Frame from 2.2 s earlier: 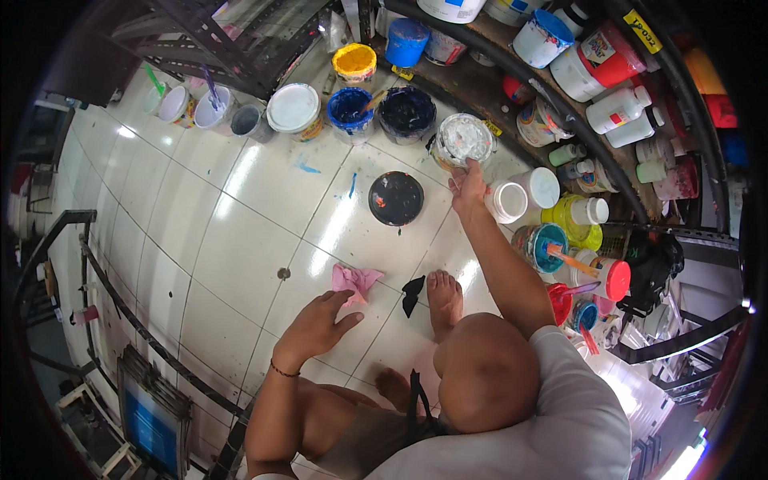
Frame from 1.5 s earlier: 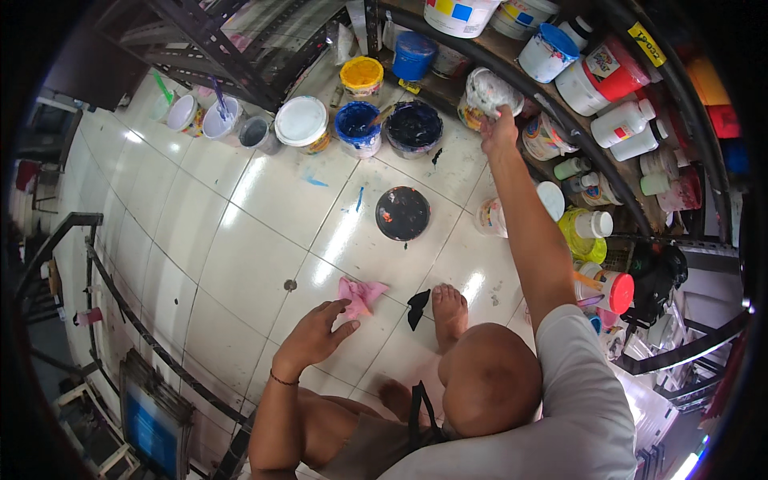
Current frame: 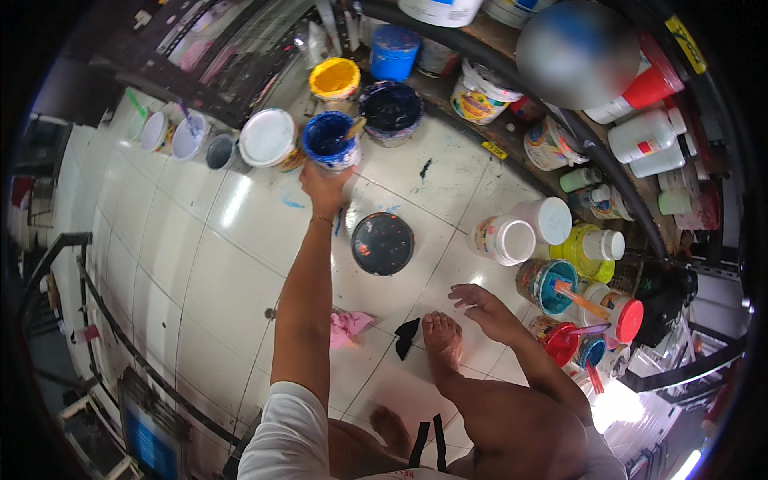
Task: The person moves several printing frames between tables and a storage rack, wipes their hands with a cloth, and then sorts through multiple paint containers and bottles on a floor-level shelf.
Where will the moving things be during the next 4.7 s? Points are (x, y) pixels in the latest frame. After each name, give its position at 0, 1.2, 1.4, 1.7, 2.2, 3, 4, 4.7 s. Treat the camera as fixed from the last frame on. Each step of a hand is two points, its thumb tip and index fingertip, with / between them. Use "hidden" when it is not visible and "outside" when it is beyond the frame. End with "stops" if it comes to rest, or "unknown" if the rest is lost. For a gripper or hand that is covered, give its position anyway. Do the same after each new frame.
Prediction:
blue paint tub with wooden stick: (331, 140) (353, 159) stops
white-lidded tub with orange label: (271, 139) (271, 139) (271, 139) (270, 140) (265, 179) (258, 243) (271, 174) (273, 131)
white screw-top jar: (504, 239) (504, 239) (504, 239) (504, 239) (504, 239) (504, 239) (487, 223) (493, 223)
left hand: (351, 169)/(319, 151) (336, 272)/(327, 250) (316, 243)/(307, 226) (258, 155)/(264, 160) (254, 197)/(261, 193) (242, 260)/(250, 252) (261, 191)/(269, 190) (309, 173)/(313, 177)
right hand: (469, 314)/(454, 289) (488, 235)/(508, 226) (479, 246)/(501, 233) (483, 266)/(498, 249) (470, 270)/(476, 254) (447, 260)/(468, 247) (462, 238)/(502, 216) (457, 256)/(499, 227)

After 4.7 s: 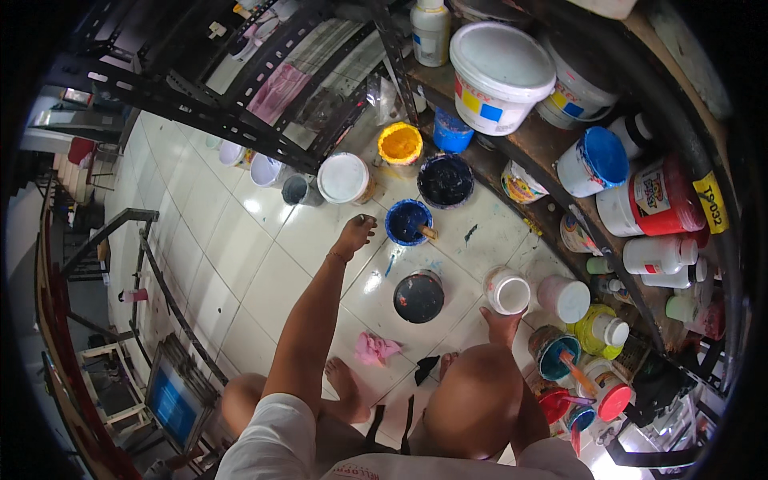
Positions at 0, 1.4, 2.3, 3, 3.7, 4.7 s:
tub of yellow paint: (401, 148) (402, 148) (407, 173) (308, 194) outside hidden
cream lidded paint tub: hidden hidden outside (576, 11) (638, 193) (614, 199)
left hand: (374, 219)/(377, 220) (416, 176)/(394, 163) (418, 189)/(394, 166) (367, 231)/(335, 184) (463, 51)/outside outside
right hand: (484, 311)/(527, 293) (482, 348)/(525, 334) (508, 378)/(557, 372) unknown

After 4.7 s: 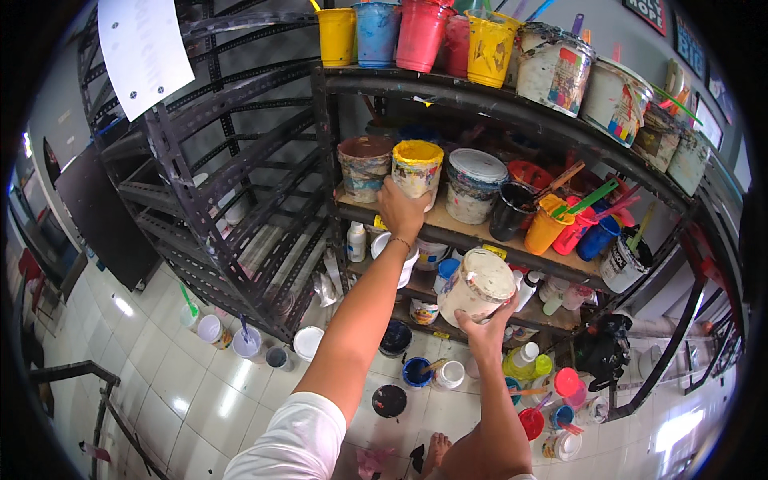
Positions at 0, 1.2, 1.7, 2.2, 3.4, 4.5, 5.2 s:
cream lidded paint tub: (478, 288) (484, 206) (487, 146) (506, 136) hidden hidden hidden
left hand: (427, 196)/(393, 182) (362, 287)/(349, 277) (355, 352)/(349, 346) (363, 365)/(357, 359) (380, 347)/(378, 347) (457, 358)/(456, 344) (373, 360)/(370, 341)
right hand: (460, 314)/(511, 282) (453, 237)/(520, 202) (457, 158)/(520, 151) (471, 148)/(525, 143) (468, 387)/(480, 364) (584, 398)/(584, 392) (457, 383)/(457, 373)

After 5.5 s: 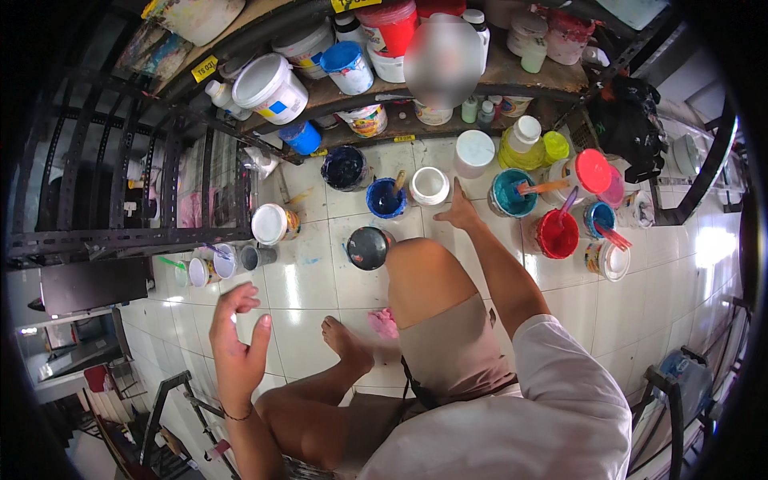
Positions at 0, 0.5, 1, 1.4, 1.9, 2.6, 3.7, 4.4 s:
white-lidded tub with orange label: (274, 223) (274, 223) (274, 223) (274, 223) (274, 223) (274, 223) (273, 223) (301, 185)
white screw-top jar: (430, 186) (437, 182) (488, 134) (486, 135) stops
left hand: (264, 318)/(250, 288) (262, 335)/(251, 309) (270, 321)/(257, 293) (289, 314)/(281, 292) (322, 250)/(343, 252) (338, 257)/(362, 252) (278, 231)/(283, 231) (313, 196)/(315, 199)
right hand: (439, 216)/(457, 179) (426, 202)/(462, 172) (470, 151)/(516, 129) (479, 163)/(529, 140) (401, 164)/(403, 141) (419, 240)/(406, 226) (418, 205)/(414, 194) (399, 215)/(399, 198)

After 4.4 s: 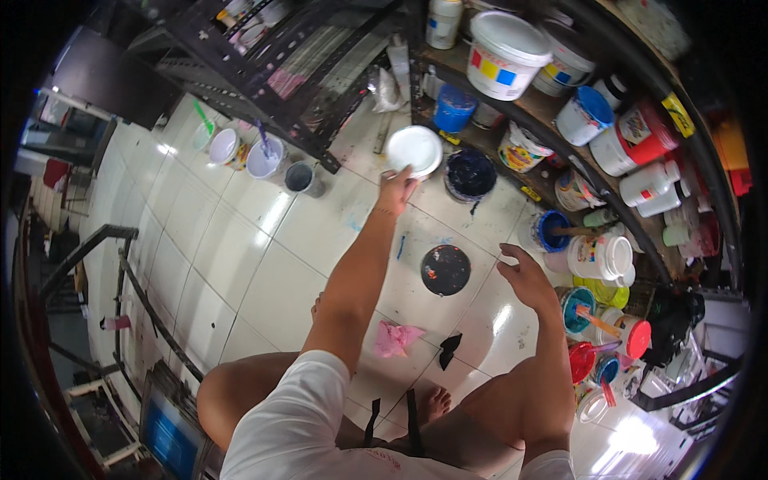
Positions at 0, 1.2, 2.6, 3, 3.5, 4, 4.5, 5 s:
white-lidded tub with orange label: (414, 152) (428, 145) stops
black lidded paint can: (445, 270) (445, 270) (448, 268) (479, 259) (542, 288) stops
black scrap: (449, 349) (449, 349) (449, 349) (449, 349) (449, 349) (445, 341) (564, 269) (560, 234)
left hand: (408, 168)/(404, 172) (288, 185)/(270, 171) (407, 271)/(421, 240) (448, 275)/(454, 239) (477, 287)/(487, 267) (375, 337)/(406, 328) (559, 283)/(562, 279) (560, 228)/(555, 227)
right hand: (501, 265)/(505, 246) (493, 274)/(496, 254) (549, 271)/(550, 245) (562, 283)/(565, 256) (554, 293)/(557, 268) (450, 342)/(456, 337) (559, 288)/(571, 295) (564, 289)/(577, 268)

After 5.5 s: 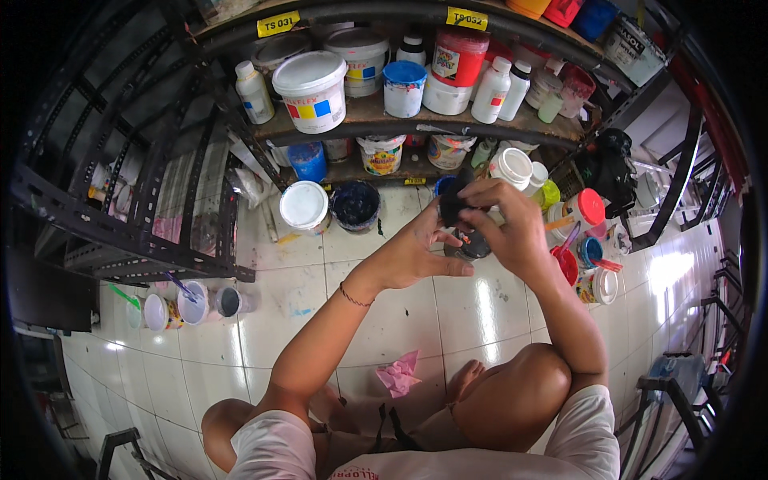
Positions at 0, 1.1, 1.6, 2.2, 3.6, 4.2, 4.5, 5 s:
black scrap: (454, 199) (475, 202) (482, 203) (477, 281) (493, 430) (497, 437) (473, 448) (491, 454)
pink cloth: (398, 374) (398, 374) (407, 365) (417, 342) (517, 300) (534, 385) (561, 336) (510, 424)
left hand: (473, 277)/(472, 201) (473, 292)/(464, 199) (406, 395)/(415, 378) (416, 361)/(426, 350) (499, 307)/(510, 302) (517, 381)/(524, 384) (546, 332)/(551, 333) (496, 420)/(501, 422)
right hand: (470, 217)/(467, 189) (469, 182)/(473, 177) (489, 183)/(489, 178) (481, 279)/(478, 271) (502, 432)/(498, 427) (502, 442)/(500, 440) (478, 449)/(474, 446) (491, 458)/(488, 458)

